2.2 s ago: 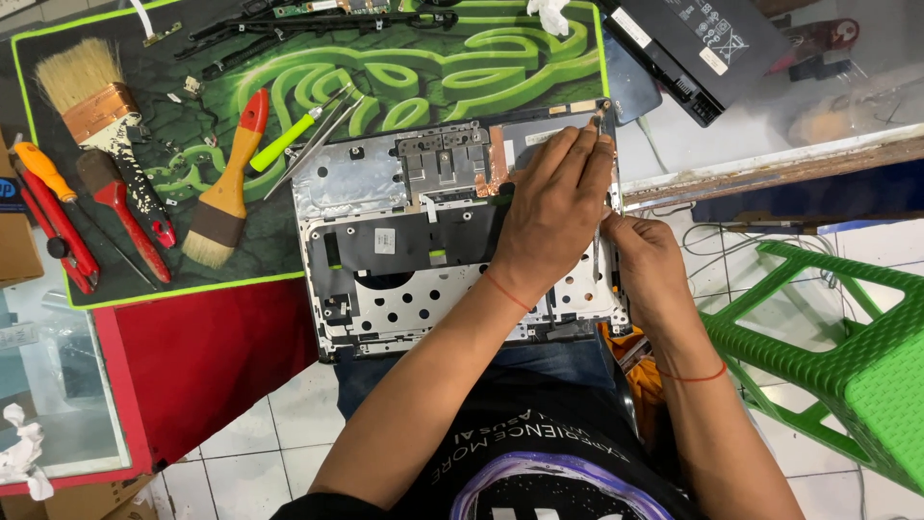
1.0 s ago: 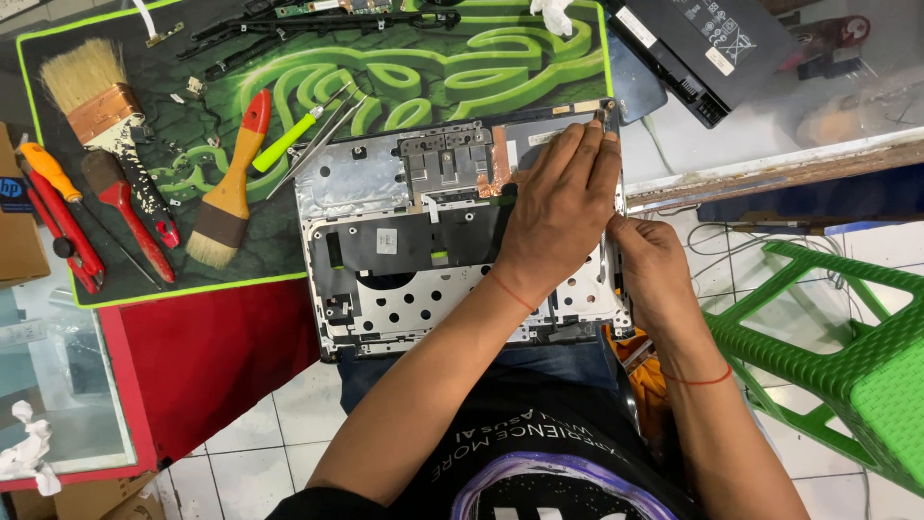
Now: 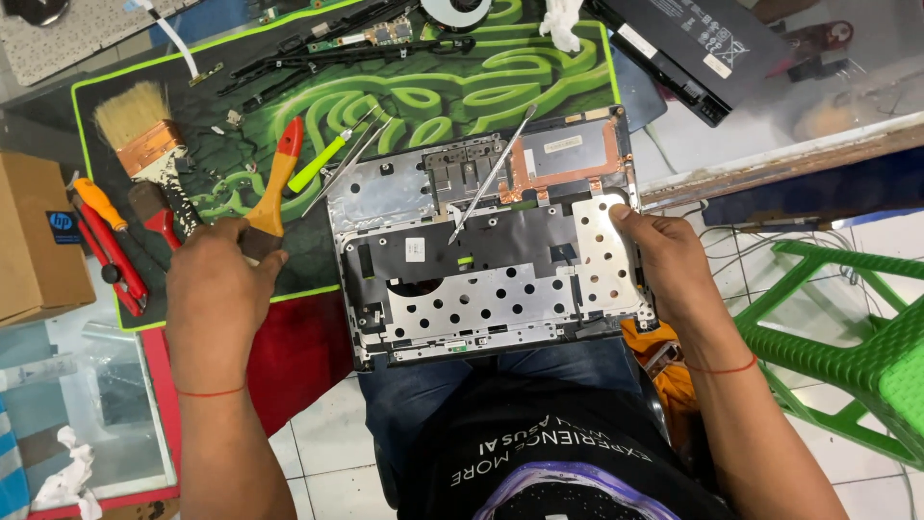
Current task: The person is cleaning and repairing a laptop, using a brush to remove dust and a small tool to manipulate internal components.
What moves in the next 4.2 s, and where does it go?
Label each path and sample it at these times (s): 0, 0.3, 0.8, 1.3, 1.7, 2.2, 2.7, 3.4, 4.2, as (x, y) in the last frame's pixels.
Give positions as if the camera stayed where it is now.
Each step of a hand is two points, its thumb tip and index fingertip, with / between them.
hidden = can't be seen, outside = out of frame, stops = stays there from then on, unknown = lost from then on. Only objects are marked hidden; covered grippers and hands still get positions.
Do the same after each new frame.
yellow paintbrush with red tip: (271, 199) (269, 201) (501, 186) (602, 131) (589, 73) (553, 77) (456, 65) stops
thin metal pry tool: (492, 173) (492, 173) (492, 173) (492, 173) (492, 173) (492, 173) (492, 173) (497, 148) (470, 152)
left hand: (280, 257)/(253, 236) (275, 257)/(234, 210) (561, 225)/(571, 169) (617, 141)/(627, 161) (603, 85)/(624, 55) (552, 123)/(550, 79) (429, 92)/(438, 57) (475, 163)/(470, 158) (436, 180)/(486, 139)
right hand: (615, 207)/(664, 251) (614, 206)/(666, 251) (610, 207)/(663, 248) (612, 208)/(668, 249) (607, 211)/(670, 249) (611, 208)/(670, 248) (612, 208)/(669, 248) (624, 216)/(624, 260) (611, 206)/(662, 248)

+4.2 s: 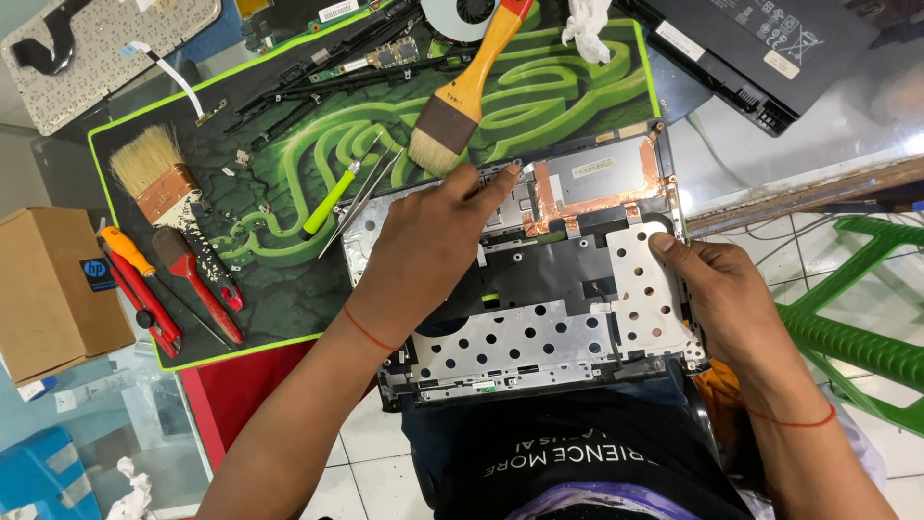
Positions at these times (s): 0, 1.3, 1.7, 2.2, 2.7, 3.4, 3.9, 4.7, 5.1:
left hand: (455, 215)/(508, 169) (472, 212)/(509, 172) (487, 208)/(520, 166) (480, 209)/(517, 168) (475, 209)/(514, 169) (485, 202)/(521, 166) (480, 205)/(518, 170) (471, 207)/(510, 164) (466, 217)/(510, 170)

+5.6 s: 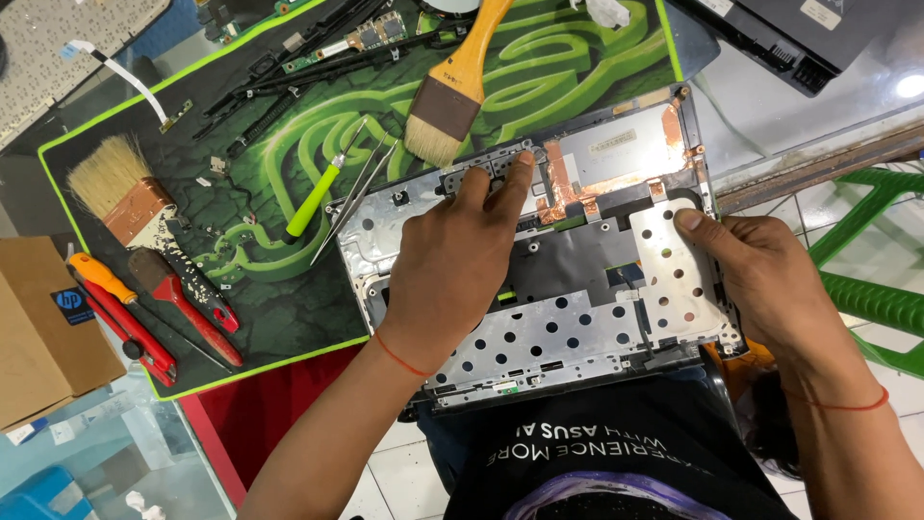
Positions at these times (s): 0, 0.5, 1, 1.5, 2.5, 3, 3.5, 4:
yellow paintbrush with red tip: (462, 69) (462, 69) (462, 69) (462, 69) (467, 40) (639, 58) (473, 82) (473, 87)
thin metal pry tool: hidden hidden hidden hidden (480, 81) (619, 92) (444, 96) (509, 236)
left hand: (477, 214)/(520, 161) (484, 216)/(522, 155) (484, 207)/(530, 147) (492, 190)/(538, 142) (472, 115)/(444, 114) (646, 92)/(619, 93) (479, 124)/(436, 124) (467, 260)/(551, 223)
right hand: (679, 211)/(757, 259) (679, 210)/(758, 261) (678, 211)/(746, 268) (677, 214)/(747, 269) (675, 212)/(740, 280) (676, 212)/(745, 273) (677, 213)/(749, 268) (678, 213)/(758, 270)

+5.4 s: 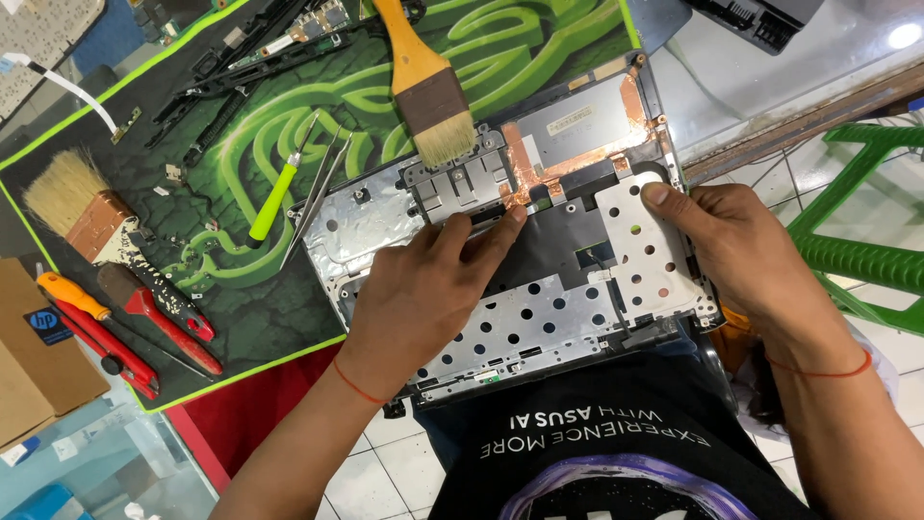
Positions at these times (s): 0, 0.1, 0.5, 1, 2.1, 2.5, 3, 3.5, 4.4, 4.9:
laptop palmrest top case: (511, 234) (510, 233) (516, 236) (516, 242) (504, 271) (473, 314) (459, 314) (459, 314) (459, 314) (471, 292)
yellow paintbrush with red tip: (417, 64) (417, 64) (417, 64) (417, 64) (417, 64) (417, 64) (417, 64) (417, 64) (422, 85) (564, 166)
thin metal pry tool: (484, 220) (481, 222) (481, 218) (502, 220) (177, 441) (190, 506) outside outside (168, 488) (171, 485)
left hand: (451, 252)/(516, 211) (444, 253)/(515, 208) (446, 251)/(514, 207) (483, 244)/(540, 200) (150, 451)/(152, 418) (205, 515)/(243, 461) (289, 507)/(281, 489) (252, 497)/(270, 487) (180, 493)/(172, 509) (377, 381)/(386, 378)
right hand: (643, 189)/(717, 240) (643, 188)/(717, 239) (642, 187)/(714, 241) (640, 187)/(709, 251) (658, 185)/(716, 243) (706, 208)/(629, 186) (525, 384)/(535, 386) (544, 303)/(535, 287) (423, 114)/(441, 90) (508, 237)/(503, 194)

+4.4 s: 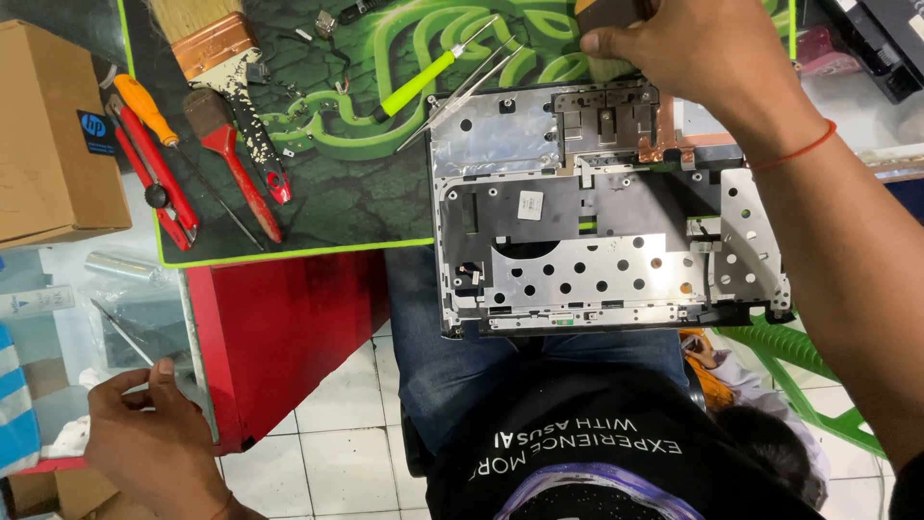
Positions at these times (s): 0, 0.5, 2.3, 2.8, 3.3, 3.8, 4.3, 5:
laptop palmrest top case: (606, 209) (616, 199) (612, 202) (612, 202) (612, 202) (612, 202) (643, 237) (736, 134)
yellow paintbrush with red tip: (606, 17) (756, 98) hidden hidden (871, 234) (790, 312) outside hidden
lime green screwdriver: (427, 77) (427, 77) (427, 77) (427, 77) (427, 77) (442, 52) (430, 51) (411, 62)
metal tweezers: (459, 98) (459, 98) (459, 98) (459, 98) (459, 98) (459, 54) (438, 34) (411, 49)
left hand: (160, 364)/(144, 380) (449, 288)/(447, 295) (404, 287)/(437, 302) (397, 309)/(412, 356) (456, 107)/(430, 75) (428, 70)/(425, 80) (428, 53)/(410, 52) (479, 154)/(480, 134)
right hand: (594, 45)/(624, 26) (661, 162)/(671, 121) unknown

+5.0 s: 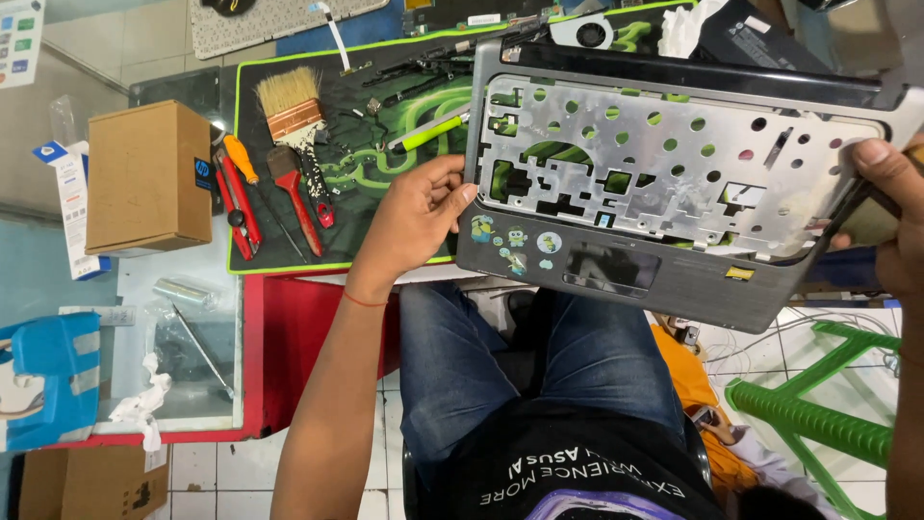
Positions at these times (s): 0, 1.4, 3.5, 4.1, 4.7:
laptop palmrest top case: (667, 181) (597, 237) (563, 216) (566, 213) (587, 193)
yellow paintbrush with red tip: hidden (886, 259) hidden (900, 133) (900, 133)
thin metal pry tool: (204, 351) (204, 351) (180, 356) (144, 347) (603, 233)
left hand: (476, 187)/(478, 176) (457, 205)/(475, 155) (194, 379)/(178, 386) (170, 348)/(187, 345) (591, 221)/(610, 217)
right hand: (859, 146)/(837, 146) (839, 257)/(827, 257) (685, 190)/(695, 162) (697, 204)/(702, 175) (704, 180)/(675, 127)

